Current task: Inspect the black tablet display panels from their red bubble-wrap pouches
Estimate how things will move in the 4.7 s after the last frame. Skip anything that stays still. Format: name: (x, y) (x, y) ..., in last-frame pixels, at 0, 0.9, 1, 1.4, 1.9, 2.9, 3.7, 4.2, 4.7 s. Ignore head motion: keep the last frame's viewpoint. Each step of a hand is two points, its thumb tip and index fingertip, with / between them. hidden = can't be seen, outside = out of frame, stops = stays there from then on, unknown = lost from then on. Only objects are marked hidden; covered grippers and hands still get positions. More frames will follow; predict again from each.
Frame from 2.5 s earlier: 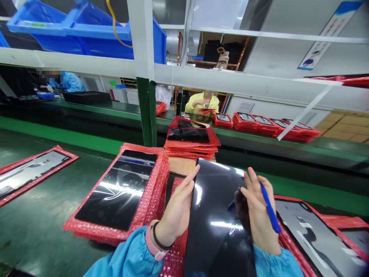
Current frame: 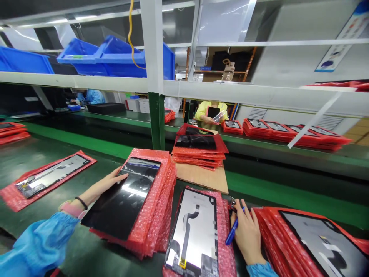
black tablet display panel: (194, 232) (194, 232) (194, 232) (194, 232) (194, 232) (208, 215) (237, 189) (242, 187) (224, 184)
blue pen: (234, 228) (237, 271) (232, 266) (226, 263) (251, 258) (286, 267) (312, 227) (307, 234) (298, 231)
clear protective film: hidden hidden hidden hidden hidden hidden (253, 199) (236, 173) (206, 166)
right hand: (232, 214)/(232, 203) (204, 242)/(212, 258) (202, 245)/(214, 263) (202, 247)/(212, 261) (242, 231)/(243, 253) (252, 226)/(247, 223) (288, 202)/(264, 202) (282, 205)/(263, 185) (277, 202)/(256, 189)

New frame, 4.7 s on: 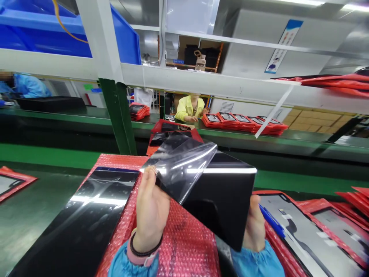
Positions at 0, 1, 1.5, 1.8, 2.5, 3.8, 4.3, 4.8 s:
black tablet display panel: (202, 189) (184, 173) (173, 171) (170, 173) (186, 172) (188, 192) (190, 196) (200, 211)
blue pen: (271, 221) (258, 234) (230, 214) (228, 211) (264, 232) (298, 261) outside (309, 254)
clear protective film: (182, 168) (172, 161) (181, 166) (181, 169) (171, 161) (172, 168) (174, 171) (206, 217)
left hand: (154, 167)/(157, 167) (134, 176)/(140, 173) (143, 213)/(150, 216) (141, 224)/(153, 231) (133, 176)/(138, 174) (140, 173)/(144, 174) (143, 173)/(144, 180) (155, 178)/(160, 186)
right hand: (252, 195)/(232, 183) (224, 226)/(232, 180) (201, 210)/(241, 175) (201, 206)/(236, 173) (236, 216)/(248, 181) (243, 215)/(235, 197) (263, 215)/(254, 212) (250, 215)/(239, 212)

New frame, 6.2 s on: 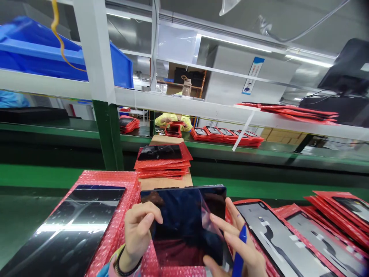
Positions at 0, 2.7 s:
black tablet display panel: (183, 227) (224, 244)
blue pen: (240, 250) (257, 231)
clear protective film: (193, 223) (235, 243)
left hand: (155, 210)/(162, 226) (213, 243)/(226, 233)
right hand: (210, 249)/(220, 235) (238, 219)/(248, 215)

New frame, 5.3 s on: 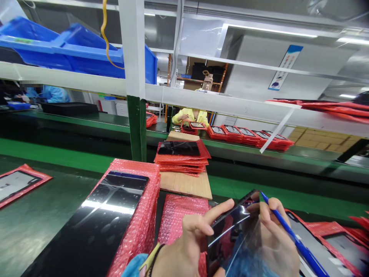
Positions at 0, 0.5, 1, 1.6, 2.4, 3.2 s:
black tablet display panel: (239, 242) (230, 239) (225, 239) (222, 242) (219, 253) (188, 257)
blue pen: (293, 235) (280, 230) (276, 224) (279, 228) (256, 227) (227, 246)
red bubble-wrap pouch: (179, 219) (179, 219) (179, 219) (179, 219) (179, 219) (177, 208)
clear protective film: (245, 246) (235, 239) (238, 248) (256, 248) (220, 250) (188, 257)
left hand: outside/(210, 236) outside/(215, 210) (191, 195)/(197, 187) (191, 187)/(193, 181) (189, 193)/(192, 185) (170, 245)/(163, 226)
right hand: (262, 215)/(272, 210) (247, 207)/(255, 203) (248, 204)/(253, 197) (246, 201)/(255, 201) (231, 210)/(235, 199) (210, 229)/(214, 224)

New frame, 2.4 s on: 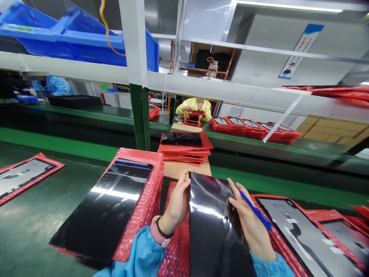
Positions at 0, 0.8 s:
black tablet display panel: (218, 229) (190, 234)
blue pen: (254, 209) (226, 226)
red bubble-wrap pouch: (179, 250) (179, 191)
clear protective film: (219, 227) (190, 234)
left hand: (191, 178)/(194, 171) (173, 223)/(168, 208)
right hand: (231, 194)/(235, 185) (210, 211)/(215, 207)

